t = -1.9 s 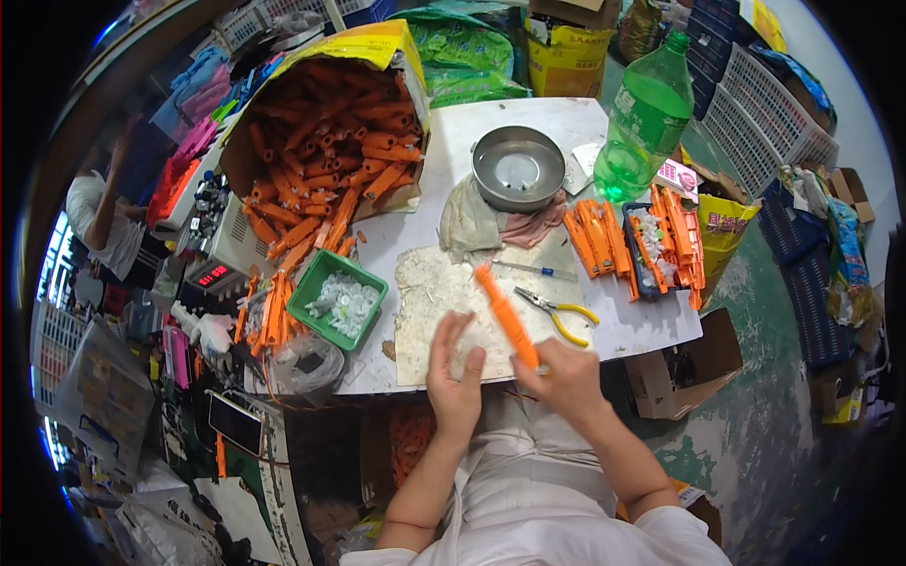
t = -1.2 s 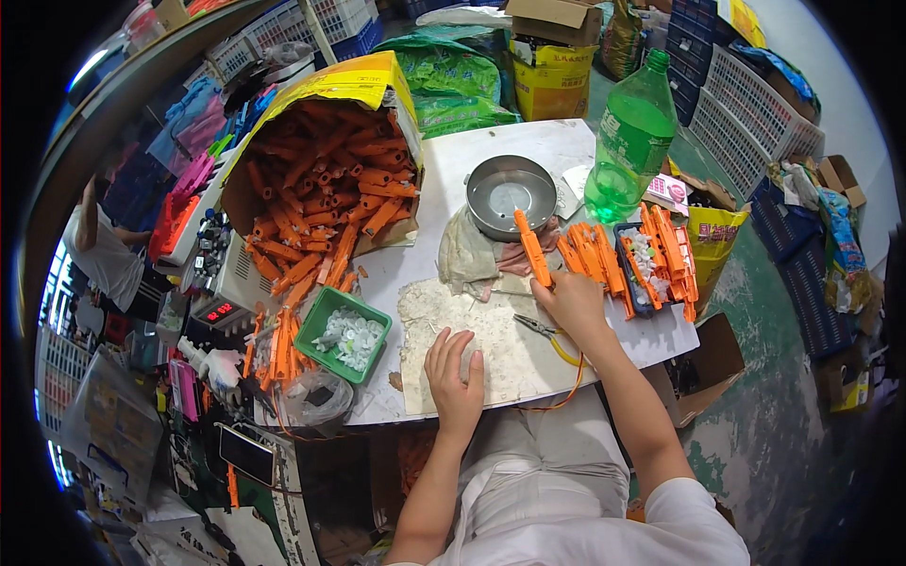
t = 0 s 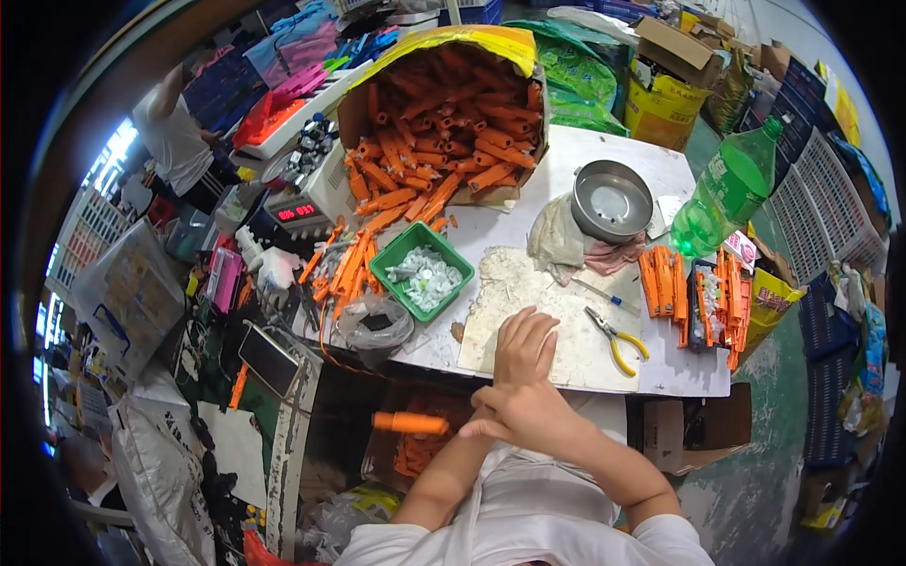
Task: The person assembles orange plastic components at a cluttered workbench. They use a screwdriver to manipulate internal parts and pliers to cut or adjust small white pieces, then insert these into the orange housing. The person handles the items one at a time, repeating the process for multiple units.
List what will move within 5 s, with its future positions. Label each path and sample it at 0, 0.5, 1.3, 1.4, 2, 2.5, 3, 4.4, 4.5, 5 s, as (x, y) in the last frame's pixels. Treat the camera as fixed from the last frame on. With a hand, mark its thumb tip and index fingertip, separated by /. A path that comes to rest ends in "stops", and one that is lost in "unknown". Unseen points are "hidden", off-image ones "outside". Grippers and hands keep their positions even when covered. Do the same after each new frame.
orange plastic housing: hidden hidden (583, 384) (581, 383) (553, 352) (559, 338) (575, 297) (613, 254) (612, 253) (524, 319)
twisted orange test wire with probe: (581, 409) (555, 422) (592, 424) (591, 426) hidden hidden hidden (599, 401) (599, 402) (590, 413)
left hand: (553, 339)/(552, 325) (475, 193)/(466, 177) (570, 409)/(587, 403) (570, 404)/(585, 397) (569, 373)/(560, 354) (574, 355)/(559, 322) (552, 334)/(538, 302) (542, 335)/(544, 321) (542, 335)/(544, 322) (534, 322)/(516, 295)
right hand: (468, 434)/(493, 413) (549, 423)/(555, 421) (590, 384)/(591, 376) (587, 389)/(595, 379) (553, 395)/(579, 395) (557, 383)/(575, 382) (576, 340)/(592, 341) (604, 285)/(617, 298) (604, 283)/(617, 297) (529, 369)/(544, 359)

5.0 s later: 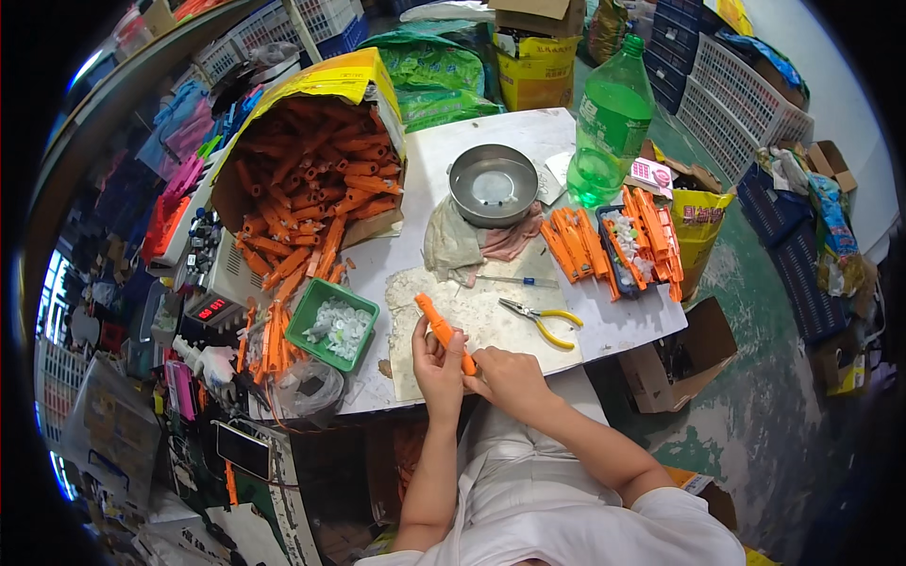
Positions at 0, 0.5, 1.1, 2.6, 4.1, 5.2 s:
orange plastic housing: (444, 334) (443, 353) (449, 379) (463, 390) (459, 423) (438, 428)
yellow-handled pliers: (539, 318) (539, 318) (539, 318) (539, 318) (512, 399) (580, 347)
screwdriver with clear and blue handle: (520, 280) (520, 280) (467, 358) (494, 354) (481, 331) (481, 331)
twisted orange test wire with probe: (545, 393) (528, 408) stops
small white plastic piece: hidden hidden hidden hidden (469, 418) (549, 324)
left hand: (453, 334)/(430, 313) (443, 354)/(438, 328) (462, 391)/(451, 356) (473, 404)/(467, 367) (454, 423)/(488, 429) (454, 436)/(458, 424)
right hand: (468, 378)/(480, 364) (576, 366)/(581, 352) (507, 368)/(502, 355) (528, 356)/(518, 354) (525, 408)/(524, 393) (578, 356)/(589, 354)

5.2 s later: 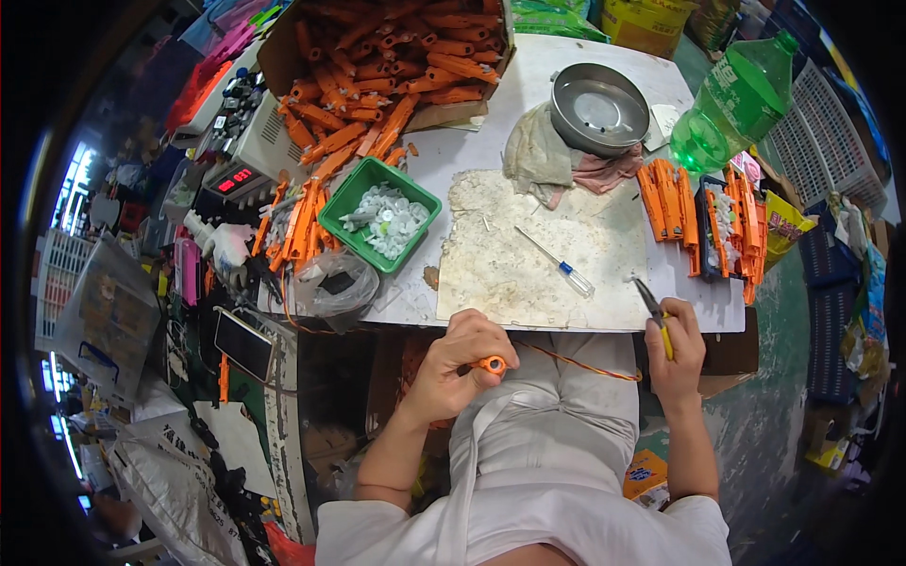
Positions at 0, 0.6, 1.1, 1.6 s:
orange plastic housing: (488, 365) (497, 323) (513, 301) (515, 304)
yellow-handled pliers: (657, 314) (649, 283) (578, 318) (578, 315)
left hand: (508, 381)/(510, 365) (521, 334)/(510, 316) (532, 310)/(527, 296) (533, 314)/(528, 300)
right hand: (650, 323)/(661, 324) (647, 304)/(655, 299) (591, 335)/(602, 324) (592, 337)/(605, 325)

